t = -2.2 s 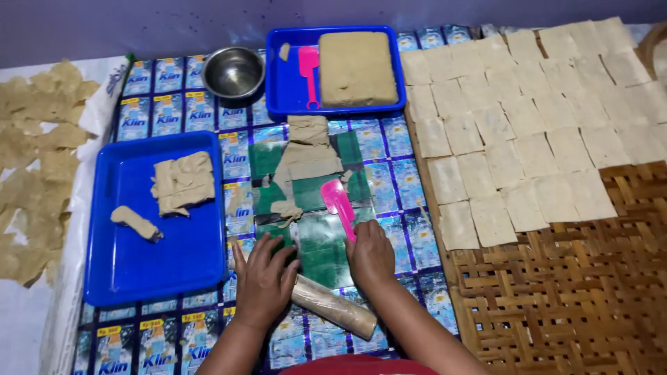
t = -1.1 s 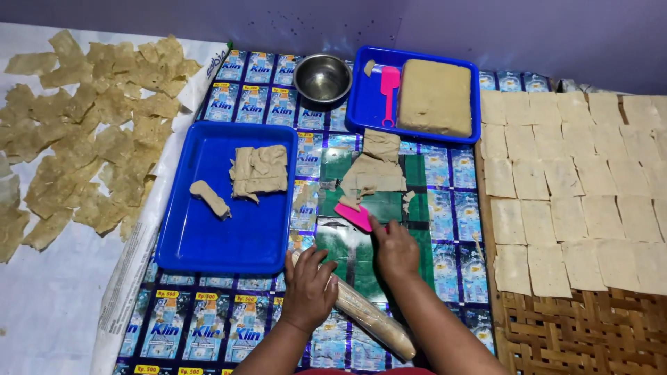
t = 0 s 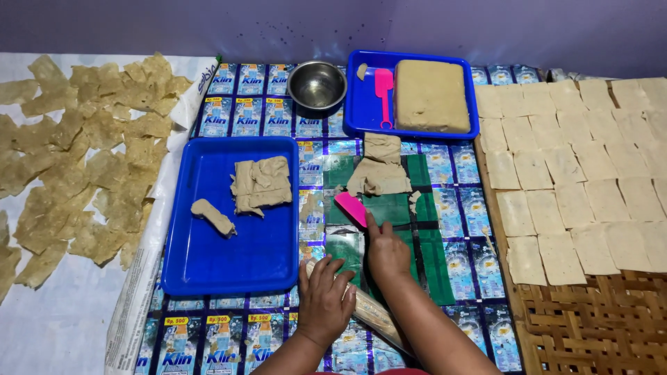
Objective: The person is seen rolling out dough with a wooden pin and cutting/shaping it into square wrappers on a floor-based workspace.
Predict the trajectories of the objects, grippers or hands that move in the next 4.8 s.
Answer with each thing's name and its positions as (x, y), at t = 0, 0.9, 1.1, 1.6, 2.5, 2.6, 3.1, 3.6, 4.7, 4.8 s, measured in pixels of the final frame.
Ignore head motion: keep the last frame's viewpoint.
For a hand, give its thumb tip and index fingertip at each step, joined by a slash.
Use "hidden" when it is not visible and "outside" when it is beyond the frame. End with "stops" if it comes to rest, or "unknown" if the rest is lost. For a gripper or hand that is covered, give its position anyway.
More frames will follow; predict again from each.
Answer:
wooden rolling pin: (362, 308) (375, 317) (375, 317) (383, 319) (391, 319) (392, 318) (403, 280) (386, 175) (384, 188) (386, 192)
pink plastic spatula: (364, 220) (402, 195) (443, 205) (396, 204) (394, 198) (405, 195) (462, 197) stops
ragged lump of dough: (379, 170) (385, 166) (382, 167) (390, 170) (394, 170) (393, 169) (393, 169) (386, 157) (384, 169) (385, 171)
left hand: (352, 287)/(352, 275) (355, 289)/(353, 276) (353, 288)/(352, 274) (358, 291)/(359, 278) (361, 290)/(361, 278) (364, 290)/(361, 276) (380, 297)/(366, 269) (374, 192)/(359, 168) (357, 165)/(349, 175) (357, 168)/(349, 178)
right hand: (378, 240)/(370, 212) (404, 205)/(400, 206) (439, 220)/(437, 216) (395, 224)/(403, 221) (400, 219)/(401, 211) (417, 213)/(416, 211) (438, 278)/(456, 279) (415, 157)/(426, 162) (413, 171)/(418, 177) (415, 174)/(419, 180)

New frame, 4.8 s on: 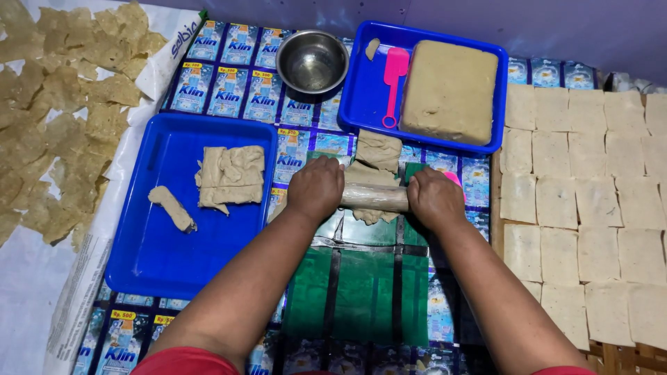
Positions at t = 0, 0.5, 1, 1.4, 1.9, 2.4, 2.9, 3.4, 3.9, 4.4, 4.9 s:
wooden rolling pin: (373, 197) (374, 206) (374, 215) (369, 228) (365, 244) (370, 209) (364, 227) (361, 239) (364, 208) (361, 219) (363, 239)
ragged lump of dough: (375, 173) (373, 177) (375, 184) (370, 188) (369, 193) (369, 186) (368, 192) (370, 192) (367, 187) (367, 190) (372, 193)
left hand: (342, 167)/(333, 175) (340, 189)/(336, 171) (345, 175)/(337, 146) (336, 208)/(333, 178) (335, 233)/(330, 206) (337, 169)/(331, 143) (330, 210)/(324, 182) (329, 229)/(322, 202) (329, 164)/(322, 139) (328, 198)/(322, 173) (332, 232)/(324, 203)
right hand: (413, 180)/(418, 186) (413, 199)/(418, 173) (408, 176)/(419, 149) (401, 208)/(409, 182) (396, 236)/(412, 209) (403, 168)/(408, 141) (400, 208)/(401, 182) (395, 231)/(409, 201) (395, 163)/(403, 135) (393, 198)/(409, 169) (394, 232)/(415, 204)

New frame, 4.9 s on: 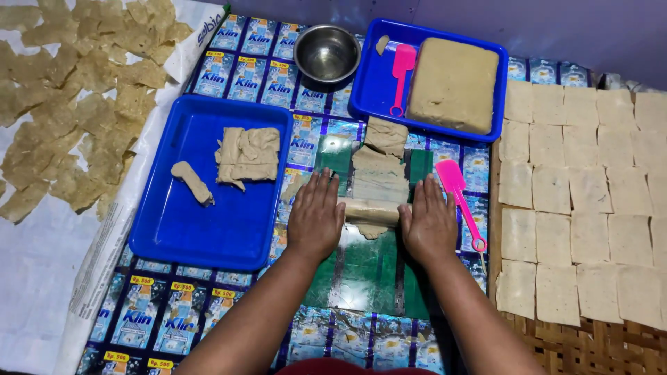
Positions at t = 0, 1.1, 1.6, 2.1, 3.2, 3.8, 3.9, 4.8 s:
wooden rolling pin: (371, 213) (371, 227) (315, 172) (302, 168) (298, 168) stops
pink plastic spatula: (461, 201) (455, 197) (464, 192) (454, 198) (418, 193) (434, 223) (430, 223) (402, 274)
left hand: (343, 203)/(336, 177) (335, 234)/(337, 211) (312, 228)/(311, 206) (312, 228)/(315, 211) (306, 226)/(310, 210) stops
right hand: (401, 207)/(420, 181) (450, 202)/(448, 198) (456, 194)/(457, 177) (432, 193)/(432, 190) (404, 192)/(405, 187) (415, 218)/(417, 215) (408, 219)/(413, 216) (388, 246)/(394, 255)

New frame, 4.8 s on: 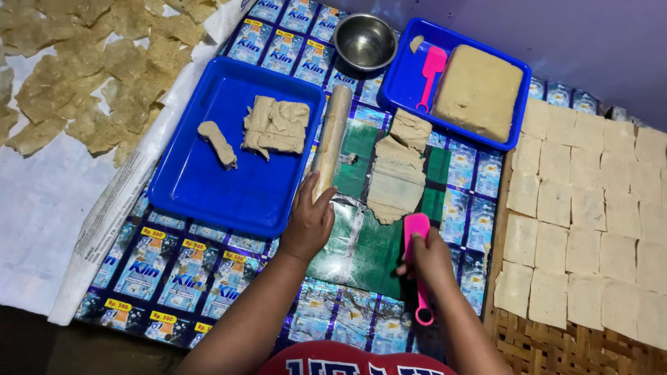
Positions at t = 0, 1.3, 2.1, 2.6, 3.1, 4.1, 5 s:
pink plastic spatula: (419, 260) (416, 248) (427, 208) (450, 229) (436, 207) (376, 200) (438, 208)
narrow dough trimming: hidden (365, 196) (365, 196) (364, 186) (352, 199) hidden (347, 201)
left hand: (329, 202)/(336, 188) (332, 202)/(339, 189) (337, 209)/(349, 195) (381, 216)/(386, 200) (354, 210)/(356, 198) (351, 211)/(353, 202) (347, 209)/(352, 189)
right hand: (402, 236)/(406, 245) (416, 231)/(425, 229) (425, 202)/(433, 199) (441, 221)/(436, 207) (423, 198)/(426, 201) (377, 197)/(385, 197) (438, 207)/(439, 213)

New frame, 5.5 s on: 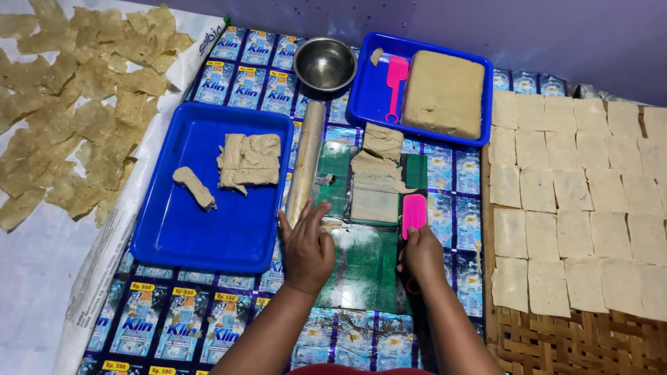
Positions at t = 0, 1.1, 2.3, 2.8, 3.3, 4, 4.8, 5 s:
pink plastic spatula: (414, 235) (383, 224) (426, 226) stops
thin rectangular dough wrapper: (374, 205) (359, 213) (498, 285) outside outside outside stops
left hand: (321, 231)/(329, 206) (349, 184)/(366, 196) (488, 264)/(486, 253) (519, 287)/(514, 250) (519, 287)/(517, 250) (518, 285)/(515, 249) (452, 260)/(453, 234) (371, 237)/(367, 211)
right hand: (402, 231)/(402, 239) (386, 244)/(390, 223) (549, 292)/(533, 283) outside outside outside (533, 272)/(530, 272) (452, 248)/(455, 246)

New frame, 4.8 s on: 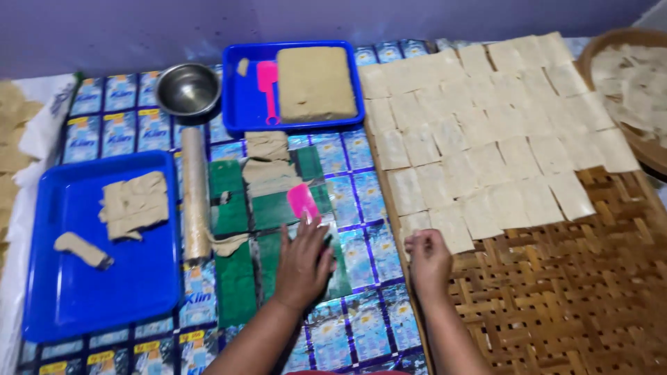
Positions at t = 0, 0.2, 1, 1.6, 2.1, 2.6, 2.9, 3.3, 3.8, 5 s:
pink plastic spatula: (310, 216) (310, 216) (321, 212) hidden hidden (288, 196) (288, 196) (288, 196) (288, 196) (322, 211)
ragged lump of dough: (269, 164) (269, 164) (269, 164) (250, 171) (253, 171) (246, 165) (255, 167) (241, 181) stops
left hand: (332, 252)/(326, 227) (255, 254)/(241, 231) (224, 266)/(204, 239) (220, 270)/(201, 242) (196, 195)/(200, 175) (224, 150)/(225, 143) (221, 151)/(226, 148) (233, 195)/(229, 171) (233, 196)/(226, 172) (185, 220)/(160, 203)
right hand: (416, 236)/(414, 237) (340, 238)/(343, 235) (326, 212)/(331, 198) (247, 148)/(253, 143) (252, 162)/(260, 146) (257, 167)/(255, 163) (265, 159)/(274, 144) (252, 207)/(248, 191) (263, 194)/(260, 177) (338, 225)/(343, 217)

